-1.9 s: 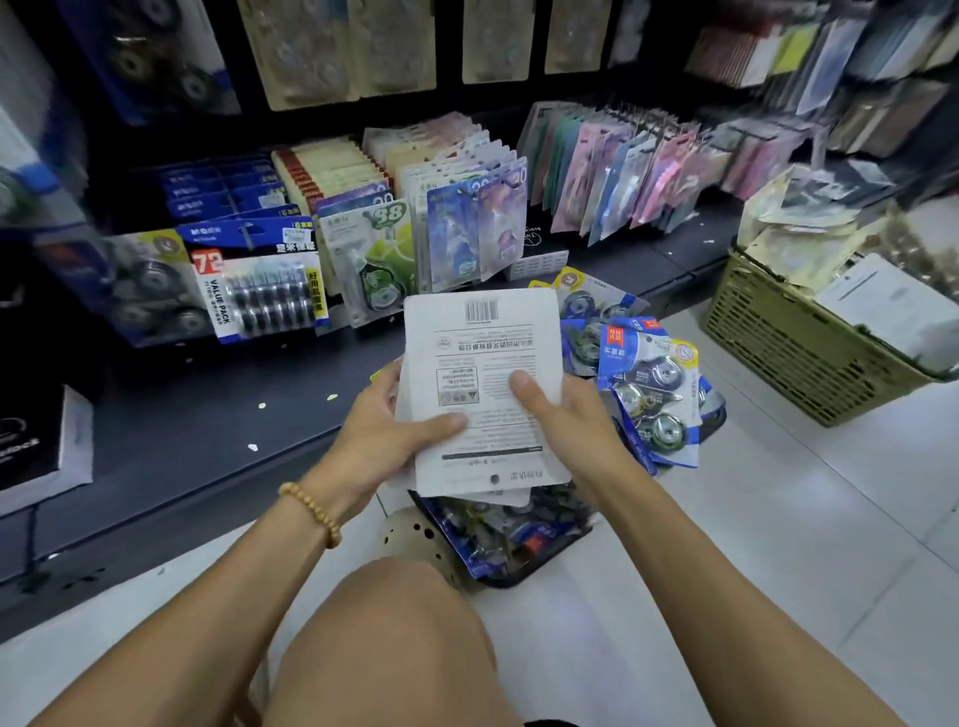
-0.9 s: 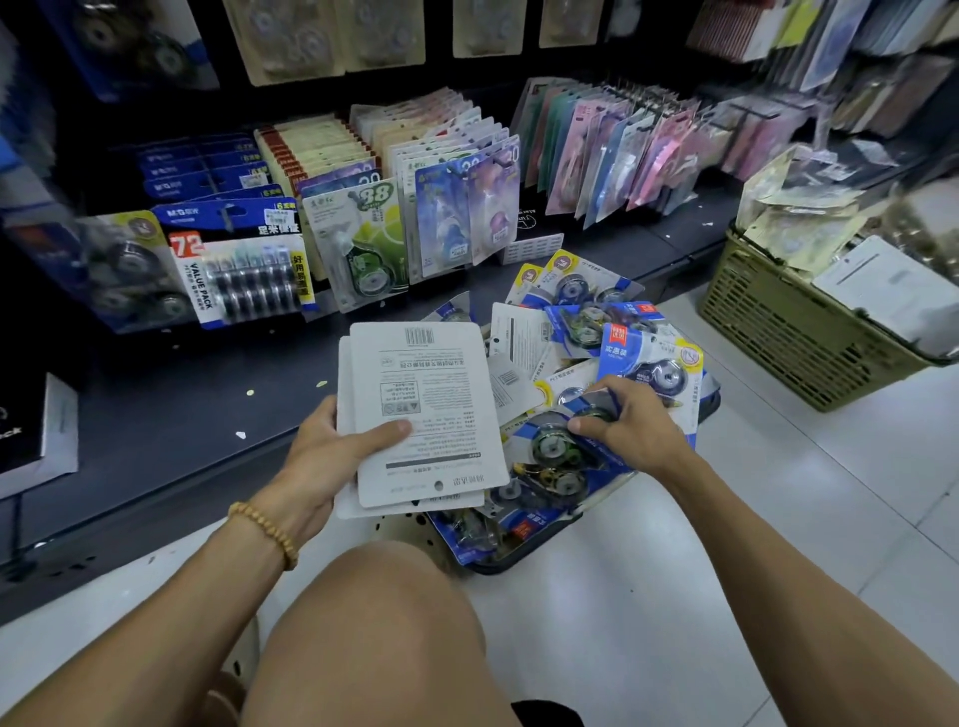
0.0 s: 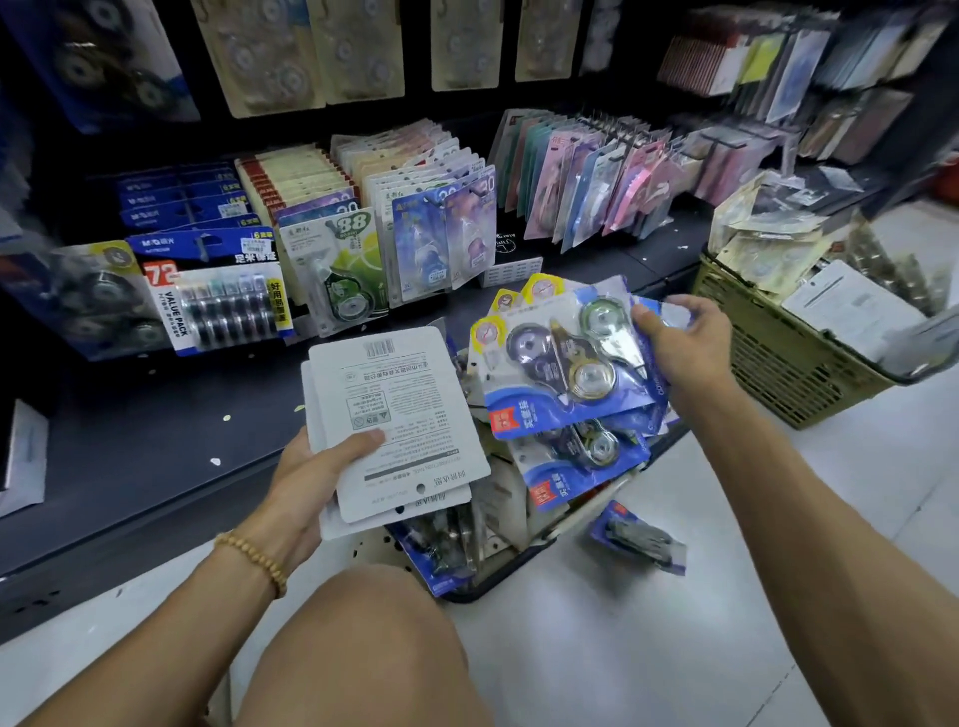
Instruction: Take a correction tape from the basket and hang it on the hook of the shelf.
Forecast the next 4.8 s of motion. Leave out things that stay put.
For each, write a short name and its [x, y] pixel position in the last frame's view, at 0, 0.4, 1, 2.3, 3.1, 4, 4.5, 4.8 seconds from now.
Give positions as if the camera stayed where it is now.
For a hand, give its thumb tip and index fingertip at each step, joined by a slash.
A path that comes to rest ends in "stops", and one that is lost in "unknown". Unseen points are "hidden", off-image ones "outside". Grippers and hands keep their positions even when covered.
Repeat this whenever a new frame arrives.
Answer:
blue correction tape three-pack: [397, 420] [421, 429] [344, 463] outside outside outside outside outside
blue correction tape three-pack: [322, 457] [365, 445] [309, 441] hidden outside outside outside outside
blue correction tape three-pack: [562, 360] [470, 343] [408, 382] outside outside outside outside hidden
blue correction tape three-pack: [622, 322] [506, 420] [407, 474] outside outside outside outside outside
left hand: [383, 436]/[374, 410] [418, 401]/[407, 385] [375, 411]/[376, 394] outside outside outside outside outside
right hand: [630, 302]/[663, 298] [565, 336]/[571, 334] [444, 385]/[464, 369] outside outside outside outside outside

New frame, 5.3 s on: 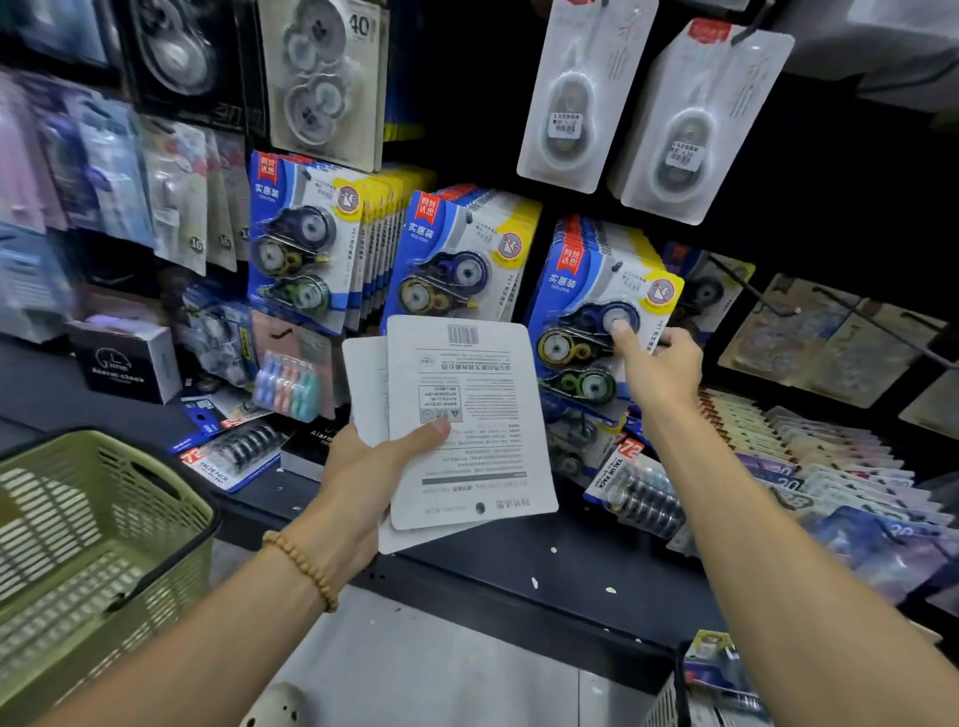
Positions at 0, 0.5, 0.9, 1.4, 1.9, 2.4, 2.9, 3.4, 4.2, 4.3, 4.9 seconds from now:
blue correction tape three-pack: [468, 421] [551, 429] [618, 479] [821, 423] [775, 392] [776, 356] [776, 356] [776, 356] hidden hidden hidden
blue correction tape three-pack: [369, 405] [451, 403] [531, 462] [633, 518] [628, 499] [652, 517] [727, 523] [774, 493] [787, 387] [788, 386] [739, 352]
left hand: [448, 430]/[436, 402] [527, 440]/[518, 413] [592, 475]/[595, 475] [620, 487]/[625, 495] [611, 469]/[618, 465] [631, 480]/[639, 484] [651, 455]/[666, 482] [710, 489]/[714, 481] [625, 481]/[634, 481] [624, 486]/[631, 487] [635, 507]/[642, 506]
right hand: [619, 317]/[639, 333] [658, 353]/[656, 367] [679, 499]/[661, 460] [868, 436]/[842, 438] [827, 392]/[814, 417] [770, 504]/[755, 451] [791, 503]/[782, 538] [795, 457]/[793, 463] [803, 354]/[815, 382] [805, 353]/[818, 383] [759, 343]/[755, 362]

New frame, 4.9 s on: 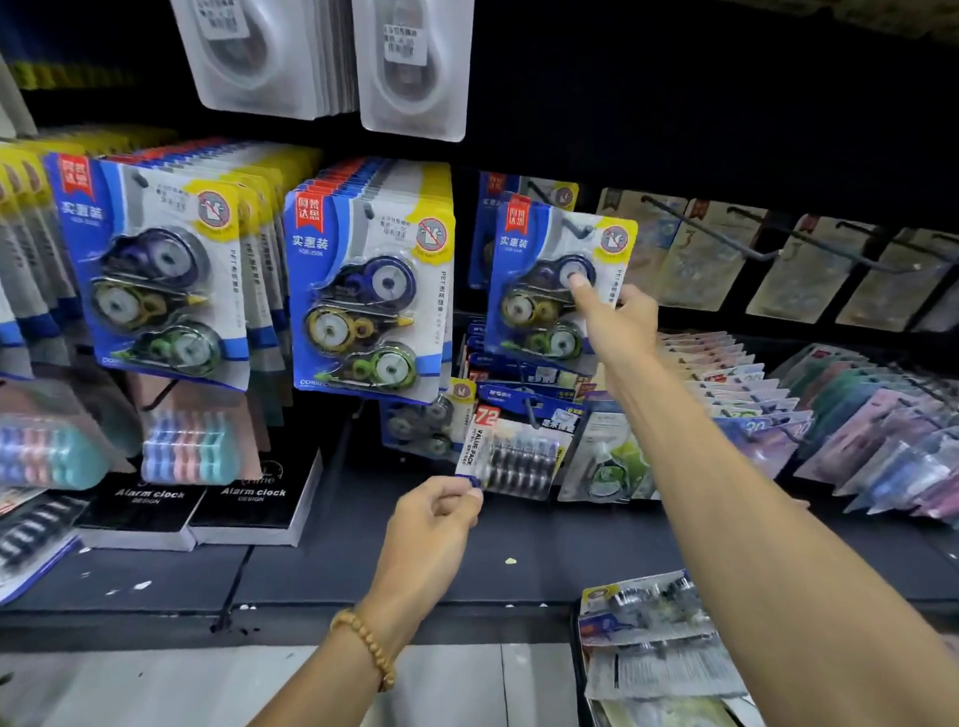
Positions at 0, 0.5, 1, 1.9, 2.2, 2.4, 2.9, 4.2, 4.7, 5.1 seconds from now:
blue correction tape three-pack: [554, 288] [528, 278] stops
blue correction tape three-pack: hidden hidden outside outside outside outside outside outside [758, 633] [686, 611]
blue correction tape three-pack: hidden hidden [919, 702] [919, 702] [919, 702] [919, 702] [919, 702] outside [812, 720] [740, 687]
left hand: [474, 494]/[481, 490] [645, 575]/[646, 573] outside outside outside outside outside outside/[772, 704] outside/[776, 697] [738, 721]/[719, 676]
right hand: [576, 272]/[580, 293] [784, 458]/[778, 469] outside outside outside outside outside outside outside outside

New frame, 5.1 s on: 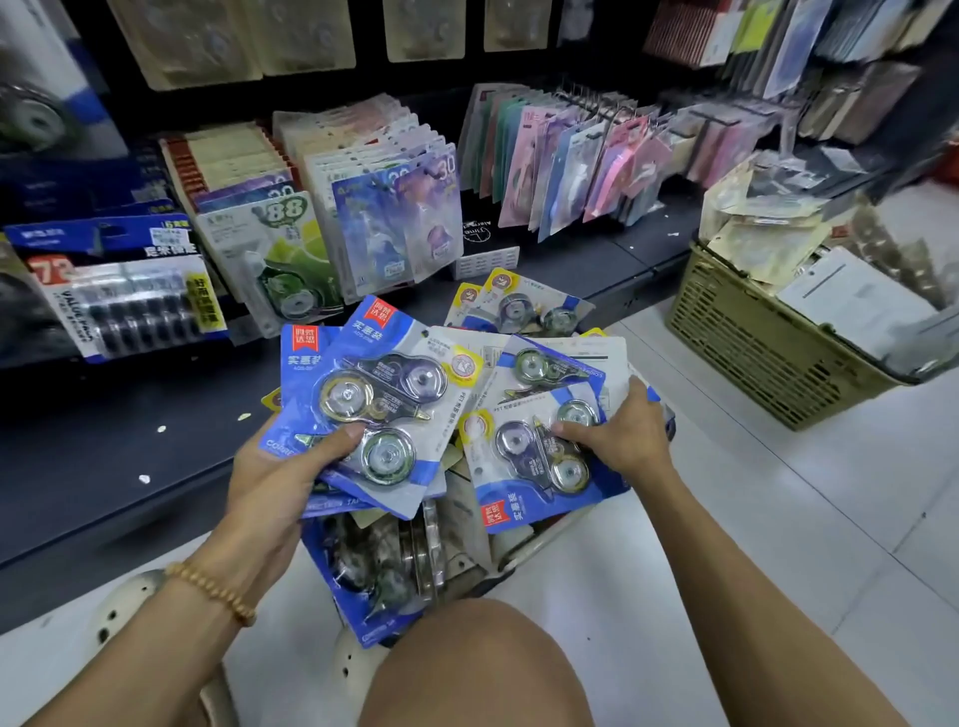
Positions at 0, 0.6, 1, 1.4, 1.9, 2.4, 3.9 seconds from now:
blue correction tape three-pack: [307, 367] [302, 362] [272, 358] [156, 353] hidden hidden outside
blue correction tape three-pack: [378, 405] [374, 400] [357, 383] [265, 362] outside outside outside
blue correction tape three-pack: [539, 454] [539, 426] [573, 333] [431, 275] [268, 261] [207, 224] [84, 23]
blue correction tape three-pack: [542, 367] [524, 355] [631, 280] [334, 333] outside outside outside
blue correction tape three-pack: [592, 357] [573, 327] [664, 276] [521, 235] [286, 164] [62, 400] [31, 352]
left hand: [360, 430]/[347, 405] [360, 427]/[346, 400] [350, 402]/[323, 379] [260, 350]/[281, 324] [28, 357]/[32, 332] outside outside
right hand: [545, 425]/[611, 392] [550, 400]/[592, 372] [618, 317]/[617, 319] [476, 244]/[505, 252] [265, 208]/[302, 209] [150, 156]/[186, 162] outside

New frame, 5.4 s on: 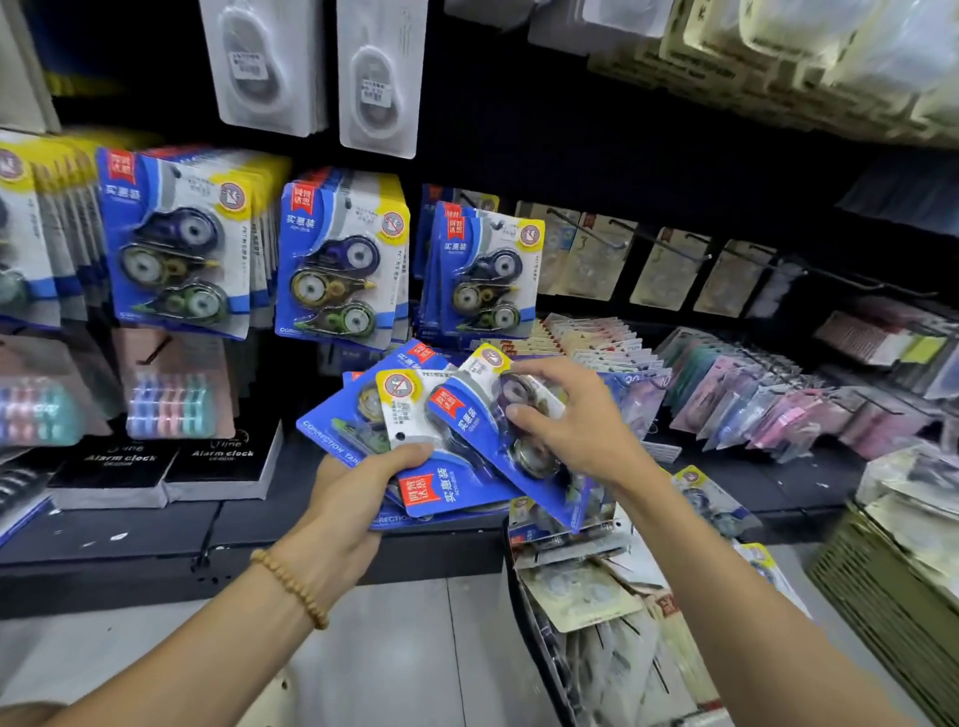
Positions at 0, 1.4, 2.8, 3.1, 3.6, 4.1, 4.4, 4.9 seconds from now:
blue correction tape three-pack: hidden [389, 360] [419, 335] [382, 331] [445, 455] [442, 470] [443, 474] [387, 332]
blue correction tape three-pack: [357, 420] [466, 359] [530, 352] [493, 348] [496, 367] [487, 382] [483, 387] [523, 364]
blue correction tape three-pack: [435, 450] [503, 404] [542, 411] [535, 383] [531, 281] [519, 278] [514, 286] [507, 260]
blue correction tape three-pack: [509, 435] [524, 280] [517, 262] [517, 262] hidden hidden hidden hidden
left hand: [433, 447]/[419, 426] [459, 428]/[434, 406] [479, 412]/[458, 391] [428, 374]/[420, 368] [420, 385]/[402, 376] [414, 399]/[396, 386] [412, 406]/[390, 389] [439, 394]/[412, 371]
right hand: [512, 409]/[510, 375] [517, 258]/[538, 260] [533, 425]/[540, 374] [532, 398]/[531, 375] [529, 274]/[534, 279] [521, 270]/[525, 277] [518, 280]/[520, 290] [524, 346]/[519, 376]

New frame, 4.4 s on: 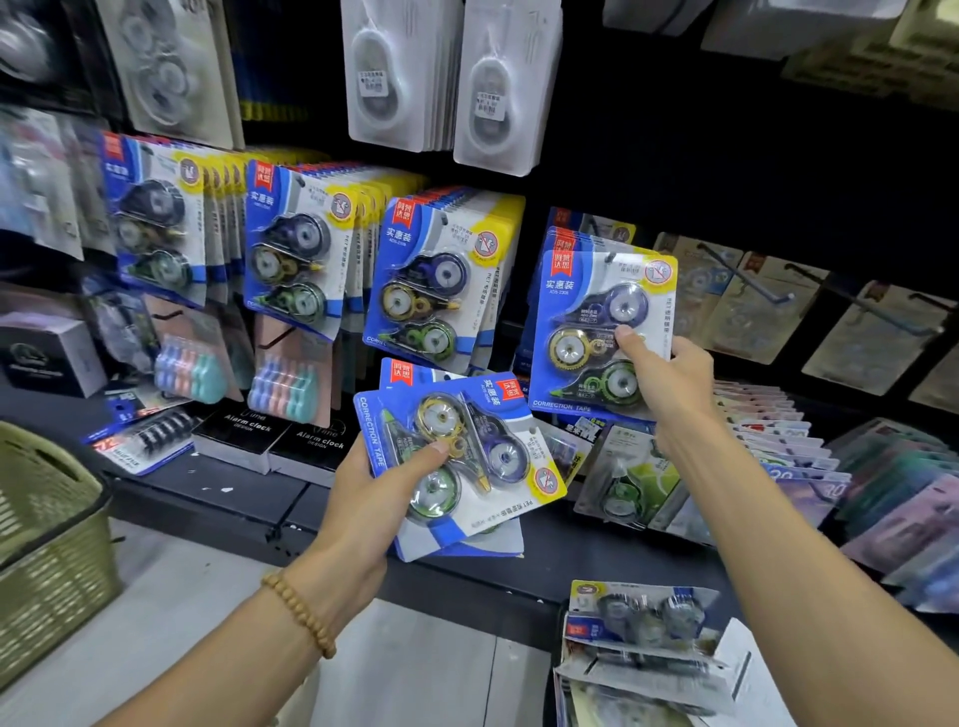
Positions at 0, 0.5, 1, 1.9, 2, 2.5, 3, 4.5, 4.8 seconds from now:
blue correction tape three-pack: [465, 537] [437, 359] [451, 425] [454, 439] [455, 442] [497, 448] [600, 386] [591, 305] [591, 305]
blue correction tape three-pack: [460, 462] [501, 448] [587, 433] [603, 321] [602, 322] [627, 292] [627, 292] hidden hidden
blue correction tape three-pack: [602, 330] [598, 297] [598, 297] hidden hidden hidden hidden hidden hidden
left hand: [449, 447]/[433, 422] [478, 442]/[460, 407] [506, 451]/[472, 408] [457, 465]/[437, 423] [455, 468]/[440, 425] [483, 475]/[476, 429] [477, 473]/[483, 474] [645, 617]/[643, 618] [731, 660]/[730, 652]
right hand: [622, 324]/[624, 336] [611, 404]/[595, 441] [607, 410]/[608, 388] [632, 284]/[637, 288] [634, 289]/[637, 300] [623, 331]/[633, 371] [631, 341]/[632, 342] [799, 573]/[800, 586] [919, 691]/[925, 698]

